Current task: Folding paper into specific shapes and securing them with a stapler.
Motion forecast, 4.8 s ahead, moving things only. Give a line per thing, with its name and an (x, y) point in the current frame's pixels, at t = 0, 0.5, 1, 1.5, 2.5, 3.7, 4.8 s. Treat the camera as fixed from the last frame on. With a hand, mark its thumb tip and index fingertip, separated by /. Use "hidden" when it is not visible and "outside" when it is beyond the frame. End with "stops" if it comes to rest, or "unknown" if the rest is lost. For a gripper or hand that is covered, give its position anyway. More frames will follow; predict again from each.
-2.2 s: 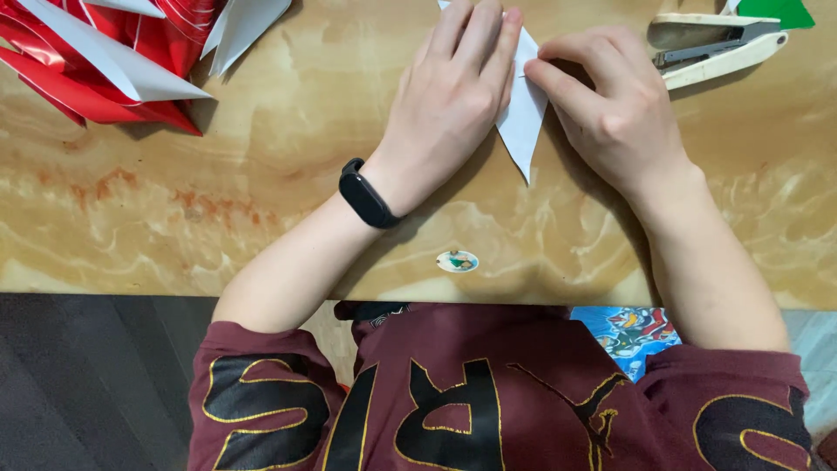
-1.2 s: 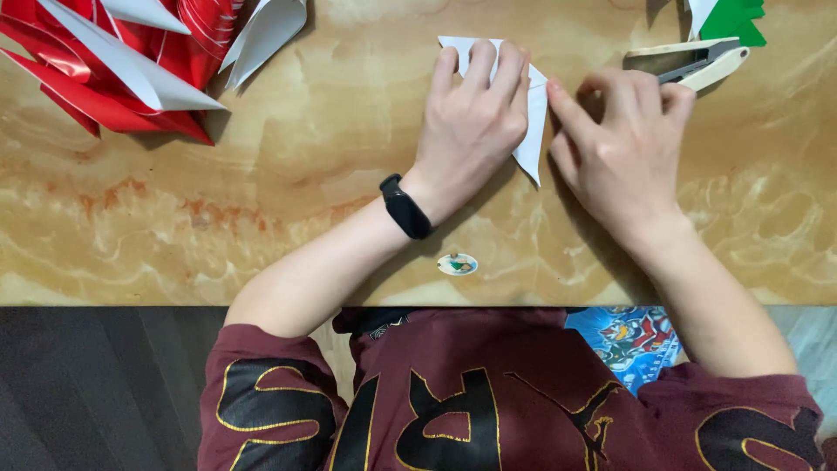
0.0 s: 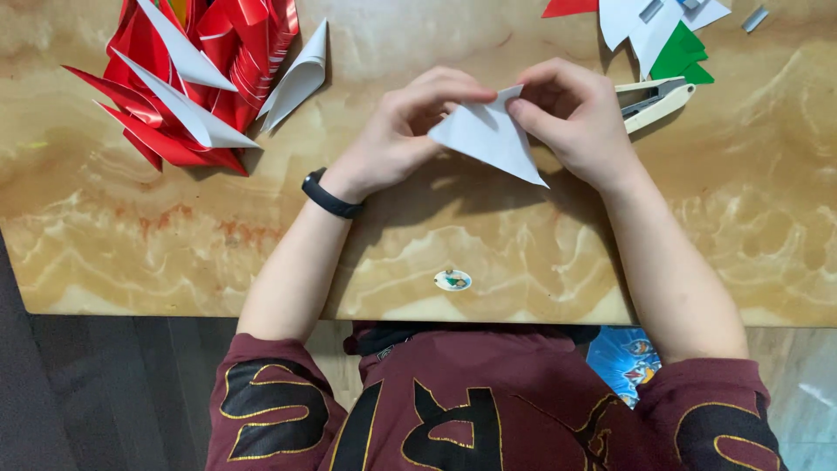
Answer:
white folded paper: (490, 135) (491, 113) (519, 89) (561, 90) (576, 97) (501, 44) (593, 138)
cream stapler: (654, 102) (654, 102) (654, 102) (654, 102) (654, 102) (625, 110) (558, 165)
left hand: (459, 136)/(486, 101) (470, 122)/(477, 116) (490, 141)/(491, 127) (486, 133)/(491, 112) (499, 143)/(498, 118) (427, 75)/(434, 60) (526, 188)/(527, 128)
right hand: (517, 111)/(517, 94) (509, 124)/(506, 119) (526, 110)/(520, 107) (526, 142)/(525, 116) (535, 120)/(533, 121) (618, 124)/(624, 86) (542, 185)/(557, 125)

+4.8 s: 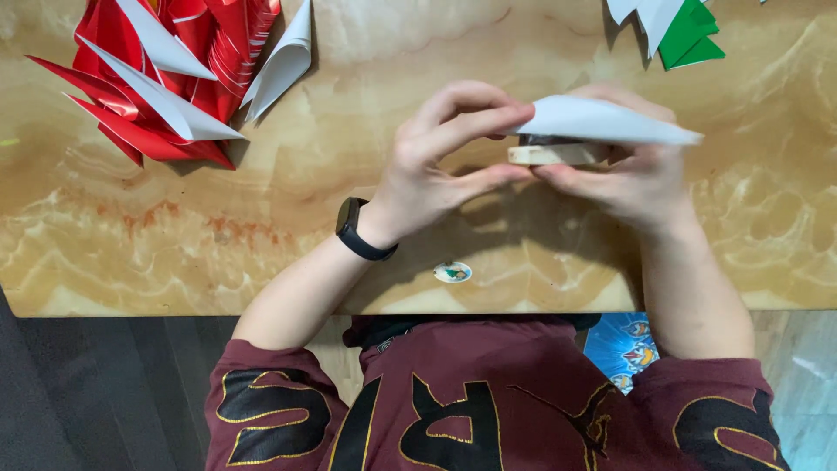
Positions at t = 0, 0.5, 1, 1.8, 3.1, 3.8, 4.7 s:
white folded paper: (599, 122) (583, 86) (540, 40) (489, 144) (566, 103) (116, 41) (156, 104)
cream stapler: (560, 150) (546, 137) (566, 120) (544, 108) stops
left hand: (527, 177)/(528, 112) (496, 150)/(507, 89) (489, 103)/(492, 80) (482, 109)/(497, 105) (494, 143)/(488, 59) (208, 127)/(205, 105) (151, 96)/(134, 76)
right hand: (544, 172)/(560, 107) (538, 159)/(532, 113) (559, 117)/(565, 85) (484, 193)/(502, 200) (527, 133)/(554, 144) (509, 189)/(484, 139) (498, 195)/(479, 157)

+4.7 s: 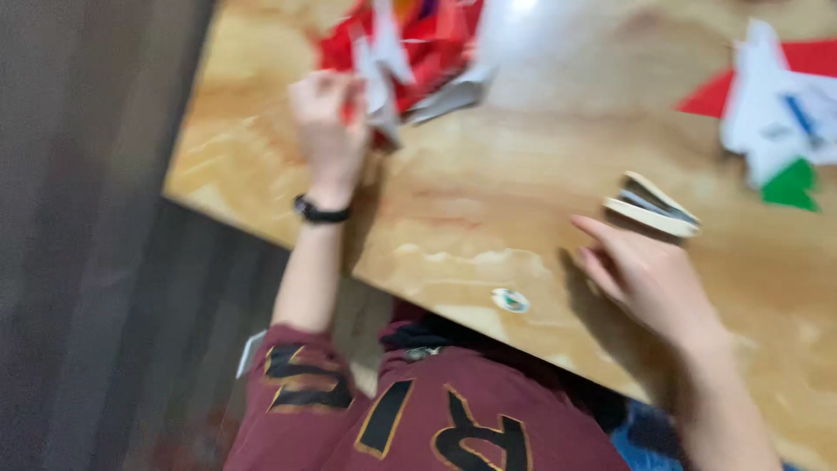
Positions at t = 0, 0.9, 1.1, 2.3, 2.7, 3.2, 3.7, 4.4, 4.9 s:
white folded paper: hidden (759, 86) (759, 82) (678, 195) (647, 193) (620, 209) (619, 222) (619, 225) (604, 205)
cream stapler: (651, 209) (818, 159) (798, 154) (794, 197) stops
left hand: (361, 97)/(360, 81) (675, 160)/(692, 144) (726, 127)/(729, 115) (672, 175)/(682, 169) (644, 160)/(658, 157) (597, 200)/(634, 164) (606, 237)/(619, 199) (592, 246)/(618, 217) (583, 202)/(599, 155)
right hand: (588, 259)/(583, 221) (786, 174)/outside (739, 181)/(771, 138) (682, 196)/(730, 155) (677, 201)/(684, 183) (643, 214)/(641, 194) (628, 258)/(625, 228) (680, 286)/(674, 278) (640, 226)/(643, 214)

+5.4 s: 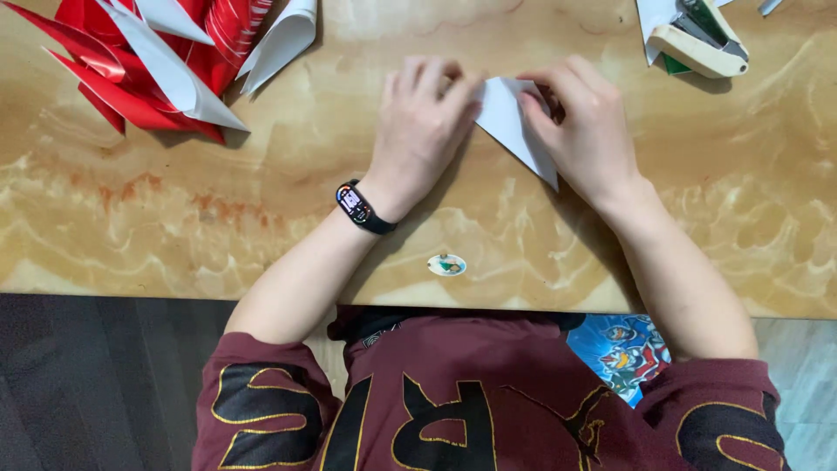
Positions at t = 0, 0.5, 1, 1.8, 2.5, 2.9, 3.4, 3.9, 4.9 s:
white folded paper: (510, 122) (524, 119) (519, 139) (509, 129) (505, 131) (505, 141) (510, 134) (509, 135) (527, 114)
left hand: (474, 105)/(481, 73) (497, 122)/(507, 86) (507, 92)/(516, 73) (502, 86)/(512, 57) (493, 91)/(515, 67) (511, 85)/(508, 71) (510, 91)/(504, 65) (506, 94)/(498, 65) (463, 110)/(510, 38)
right hand: (526, 97)/(525, 79) (538, 99)/(541, 94) (540, 102)/(546, 90) (533, 96)/(526, 97) (533, 109)/(519, 106) (525, 129)/(513, 104) (538, 141)/(530, 116) (537, 143)/(537, 111) (557, 102)/(562, 86)

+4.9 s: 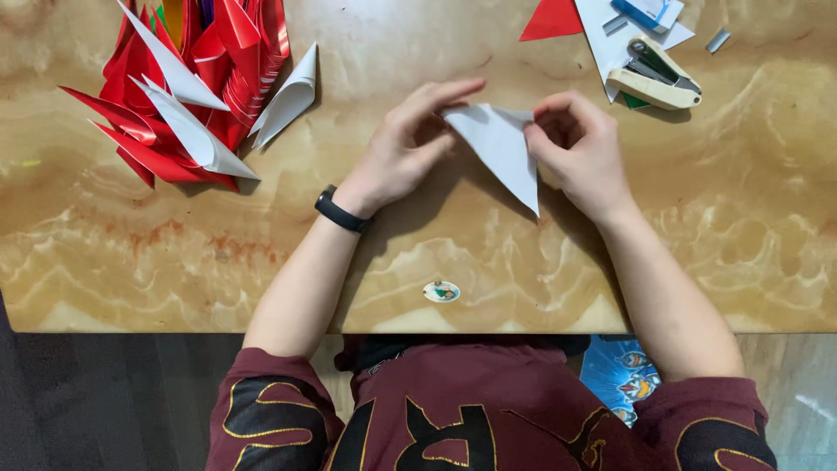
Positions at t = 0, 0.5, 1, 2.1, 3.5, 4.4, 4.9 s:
white folded paper: (504, 147) (504, 161) (508, 134) (574, 139) (512, 90) (566, 157) (567, 128)
cream stapler: (655, 76) (655, 76) (655, 76) (655, 76) (595, 128) (546, 185) (535, 172)
left hand: (446, 147)/(479, 86) (488, 152)/(492, 139) (481, 134)/(478, 129) (520, 178)/(516, 146) (444, 114)/(447, 103) (522, 210)/(511, 142) (514, 193)/(511, 130)
right hand: (531, 134)/(534, 120) (517, 145)/(511, 148) (540, 140)/(530, 135) (548, 156)/(550, 181) (572, 150)/(592, 101) (529, 202)/(539, 159) (526, 197)/(524, 143)

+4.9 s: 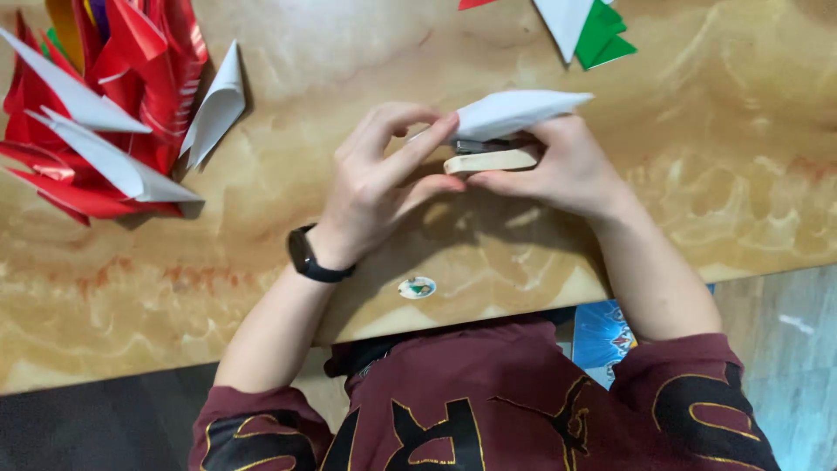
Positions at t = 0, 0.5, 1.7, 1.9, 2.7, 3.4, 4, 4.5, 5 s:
white folded paper: (514, 113) (451, 88) (478, 59) (276, 61) (59, 74) stops
white folded paper: (564, 21) (564, 21) (564, 21) (564, 21) (564, 21) (564, 21) outside outside (329, 75)
cream stapler: (494, 156) (565, 67) (599, 44) stops
left hand: (470, 184)/(457, 118) (403, 139)/(418, 104) (462, 144)/(435, 66) (466, 155)/(463, 136) (434, 139)/(440, 101) (440, 145)/(448, 124) (442, 153)/(452, 140) (437, 148)/(447, 130) (427, 121)/(416, 60)
right hand: (485, 185)/(477, 128) (547, 87)/(565, 34) (505, 109)/(510, 97) (363, 122)/(366, 107) outside outside outside outside (427, 51)/(426, 44)

